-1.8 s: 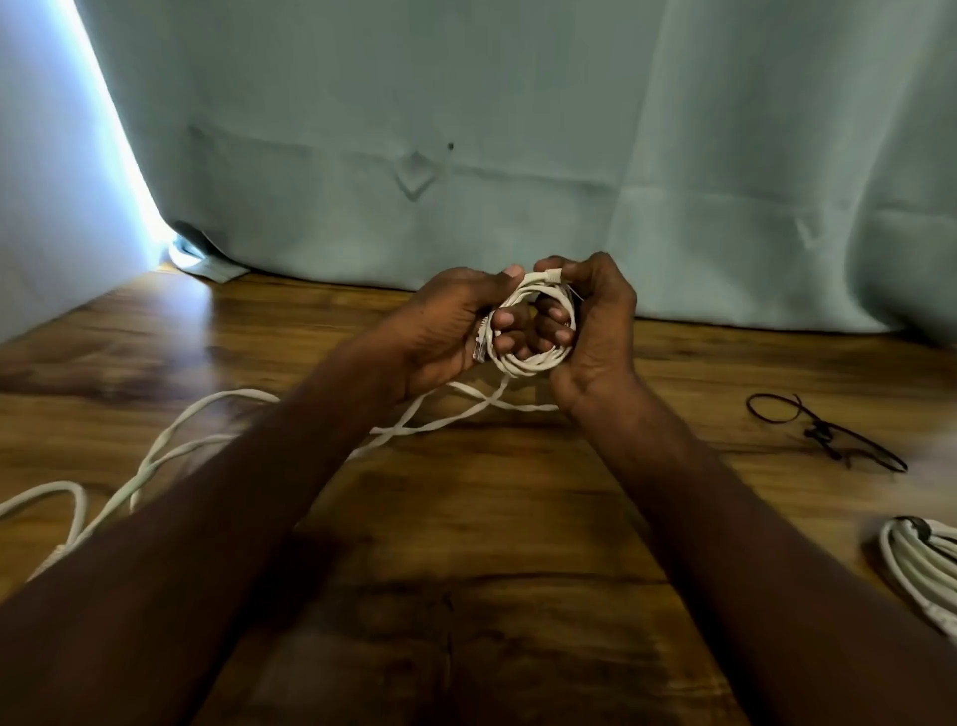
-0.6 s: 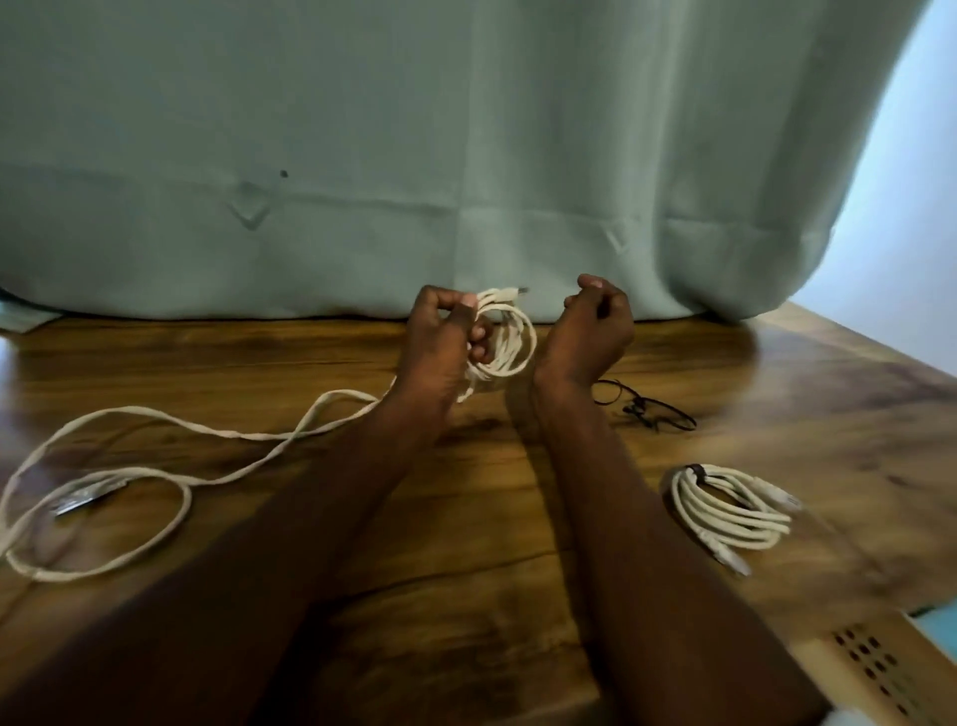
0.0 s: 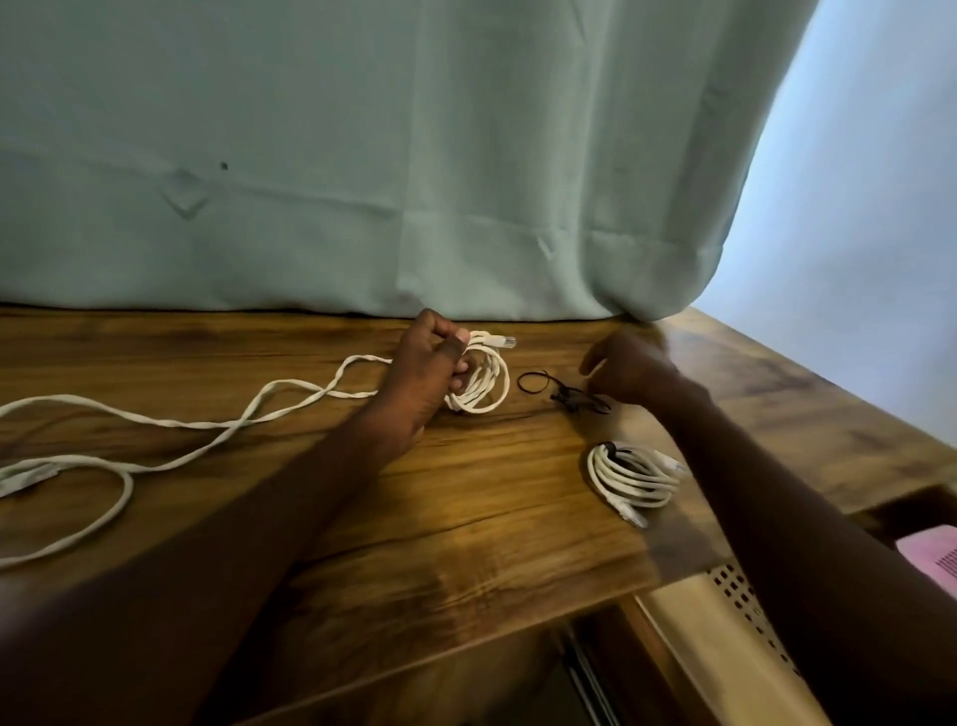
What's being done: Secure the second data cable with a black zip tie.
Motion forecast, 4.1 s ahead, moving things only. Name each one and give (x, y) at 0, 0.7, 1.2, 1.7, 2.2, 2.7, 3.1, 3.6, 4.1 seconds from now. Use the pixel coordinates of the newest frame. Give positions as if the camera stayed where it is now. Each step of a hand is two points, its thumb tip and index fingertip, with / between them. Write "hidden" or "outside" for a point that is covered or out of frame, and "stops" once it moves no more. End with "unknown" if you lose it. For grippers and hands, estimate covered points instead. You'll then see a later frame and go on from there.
small coiled white data cable: (478, 374) (389, 292) (289, 284) (298, 282) (323, 276) (347, 284) (333, 274) (336, 280) (273, 299)
black zip tie: (585, 400) (515, 247) (323, 254) (319, 263) (343, 291) (348, 296) (326, 287) (299, 238) (265, 281)
left hand: (464, 332)/(460, 337) (352, 257)/(352, 260) (249, 249)/(250, 253) (255, 248)/(258, 253) (293, 253)/(294, 257) (320, 266)/(332, 283) (300, 249)/(311, 260) (311, 258)/(327, 254) (217, 253)/(232, 258)
right hand: (589, 386)/(584, 379) (506, 272)/(493, 268) (338, 273)/(335, 271) (334, 278)/(328, 274) (317, 312)/(310, 309) (341, 308)/(315, 301) (329, 310)/(308, 289) (329, 288)/(313, 304) (333, 285)/(323, 276)

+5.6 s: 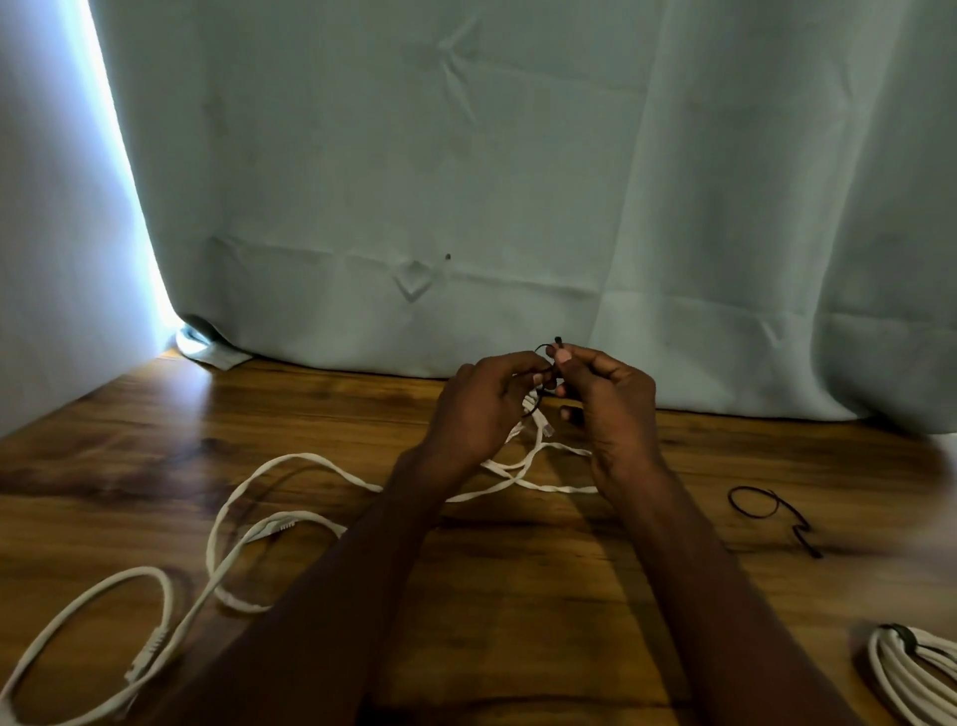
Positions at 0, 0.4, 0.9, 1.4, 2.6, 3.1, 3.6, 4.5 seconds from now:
black zip tie: (547, 374) (547, 390) (537, 408) (538, 396) (542, 393) (547, 403) stops
left hand: (532, 372)/(550, 371) (546, 370)/(531, 366) (524, 351)/(532, 370) (530, 353)/(535, 359) (531, 371)/(540, 371) (536, 375)/(541, 377) (545, 381)/(553, 374) (541, 385)/(543, 373)
right hand: (560, 354)/(555, 351) (551, 374)/(549, 377) (543, 370)/(543, 363) (543, 364)/(545, 359) (556, 377)/(557, 365) (572, 368)/(581, 364) (566, 374)/(569, 368) (564, 376)/(564, 367)

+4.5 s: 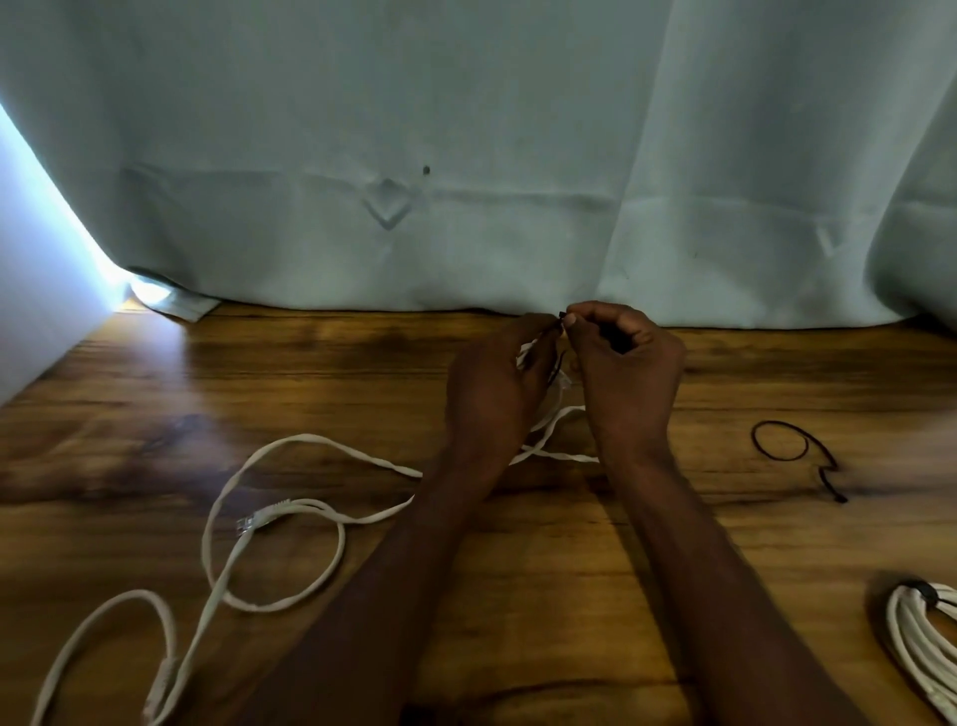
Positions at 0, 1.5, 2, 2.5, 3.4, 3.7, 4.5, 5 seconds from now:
small coiled white data cable: (544, 367) (533, 355) (538, 359) (539, 359) (520, 385) (520, 396) (513, 359) (511, 344)
black zip tie: (559, 352) (555, 339) (560, 342) (556, 345) (545, 351) (553, 329) (516, 333) (505, 341)
left hand: (548, 334)/(550, 316) (544, 326)/(551, 320) (549, 329)/(555, 316) (546, 326)/(555, 320) (541, 324)/(546, 324) (538, 328)/(545, 328) (499, 299)/(511, 316) (495, 294)/(500, 302)
right hand: (575, 321)/(575, 309) (571, 316)/(567, 305) (578, 312)/(571, 302) (574, 315)/(567, 306) (556, 331)/(554, 320) (586, 300)/(581, 290) (529, 316)/(528, 328) (536, 366)/(520, 366)

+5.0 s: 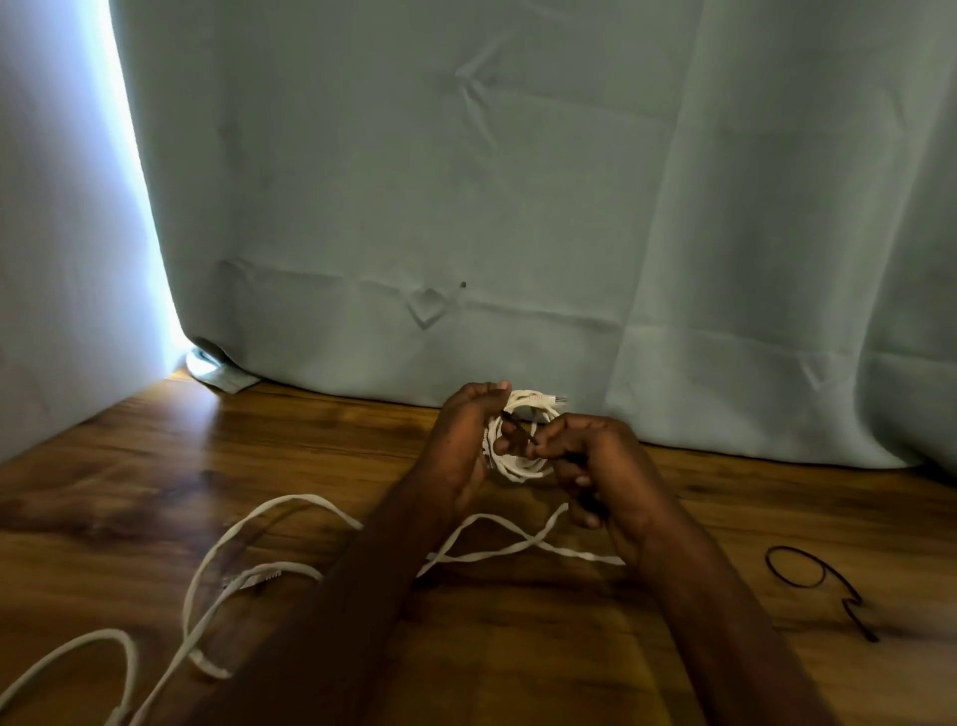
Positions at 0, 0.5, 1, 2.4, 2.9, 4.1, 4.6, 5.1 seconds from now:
small coiled white data cable: (522, 436) (533, 431) (519, 440) (500, 440) (510, 442) (505, 435) (497, 427) (512, 437)
black zip tie: (517, 425) (529, 433) (523, 438) (501, 437) (510, 436) (497, 440) (498, 440) (505, 440)
left hand: (511, 388)/(515, 396) (528, 420)/(513, 409) (507, 424)/(503, 412) (484, 418)/(487, 399) (501, 417)/(501, 391) (505, 428)/(487, 404) (505, 421)/(477, 399) (487, 408)/(492, 402)
right hand: (545, 452)/(529, 450) (538, 455)/(521, 456) (530, 448)/(516, 457) (516, 446)/(516, 443) (520, 451)/(518, 454) (507, 456)/(505, 451) (508, 449)/(503, 444) (520, 445)/(519, 446)

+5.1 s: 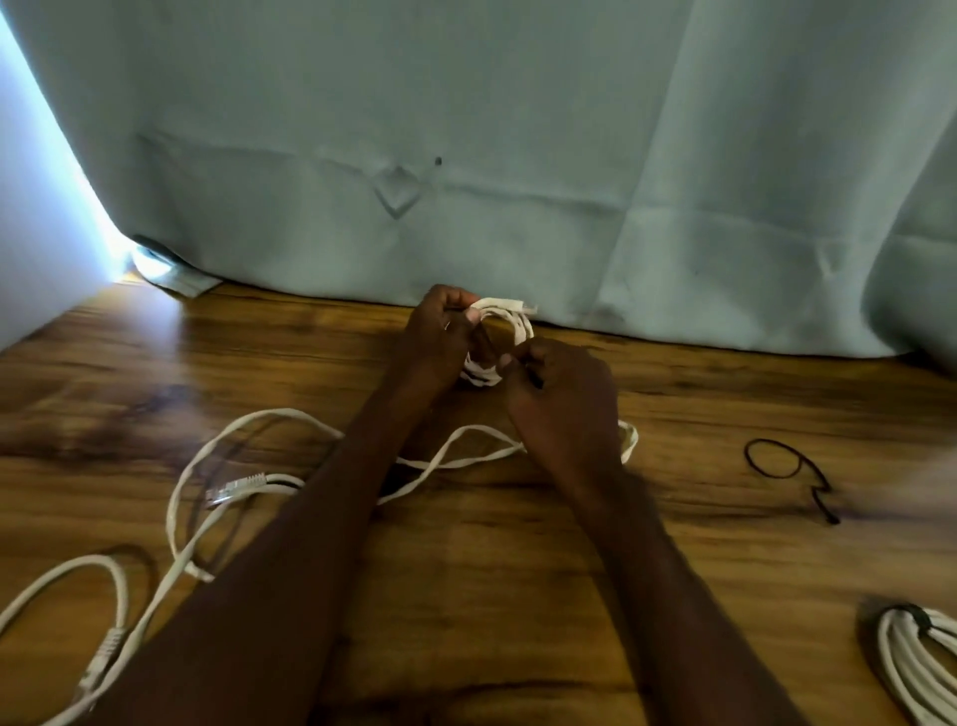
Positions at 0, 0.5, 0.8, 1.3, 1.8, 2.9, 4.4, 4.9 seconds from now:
small coiled white data cable: (498, 338) (495, 338) (497, 338) (499, 337) (503, 341) (588, 414) (498, 374) (502, 363)
black zip tie: (490, 344) (491, 350) (491, 343) (492, 349) (493, 347) (624, 349) (507, 328) (511, 330)
left hand: (471, 307)/(476, 301) (492, 317)/(473, 296) (474, 301)/(472, 300) (495, 307)/(484, 300) (483, 298)/(486, 299) (602, 394)/(620, 354) (506, 337)/(519, 331) (498, 328)/(509, 321)
right hand: (506, 349)/(505, 349) (510, 365)/(511, 364) (512, 363)/(509, 362) (509, 386)/(505, 394) (517, 377)/(512, 387) (659, 314)/(654, 316) (531, 355)/(512, 320) (545, 333)/(526, 323)

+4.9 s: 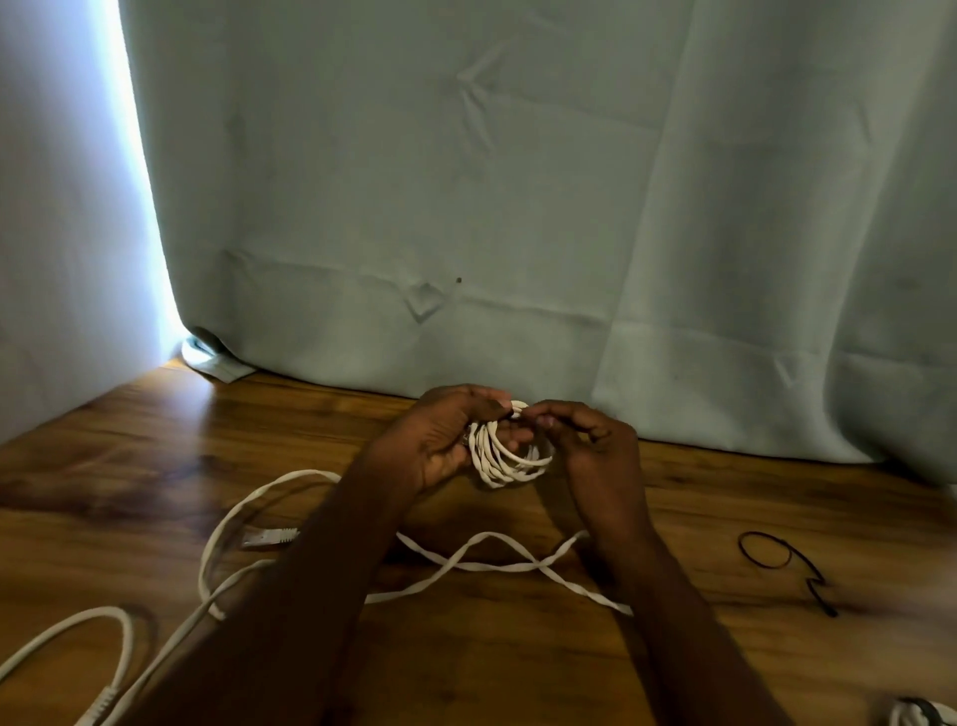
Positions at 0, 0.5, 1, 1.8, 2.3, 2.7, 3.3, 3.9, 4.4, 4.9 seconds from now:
small coiled white data cable: (508, 448) (507, 457) (574, 487) (588, 475) (536, 453) (495, 461) (500, 456) (525, 455) (531, 457) (531, 460)
black zip tie: (517, 416) (540, 419) (605, 425) (605, 443) (539, 438) (509, 435) (521, 408) (544, 426) stops
left hand: (506, 415)/(515, 410) (508, 425)/(510, 419) (583, 463)/(585, 457) (599, 457)/(614, 444) (542, 425)/(550, 411) (498, 430)/(511, 431) (501, 423)/(508, 422) (525, 423)/(528, 417) (540, 428)/(541, 415) (532, 422)/(536, 419)
right hand: (547, 420)/(530, 410) (562, 396)/(547, 412) (625, 375)/(608, 387) (603, 438)/(597, 445) (562, 401)/(557, 401) (517, 435)/(511, 414) (529, 417)/(519, 406) (560, 419)/(558, 405) (562, 417)/(558, 415) (569, 430)/(564, 401)

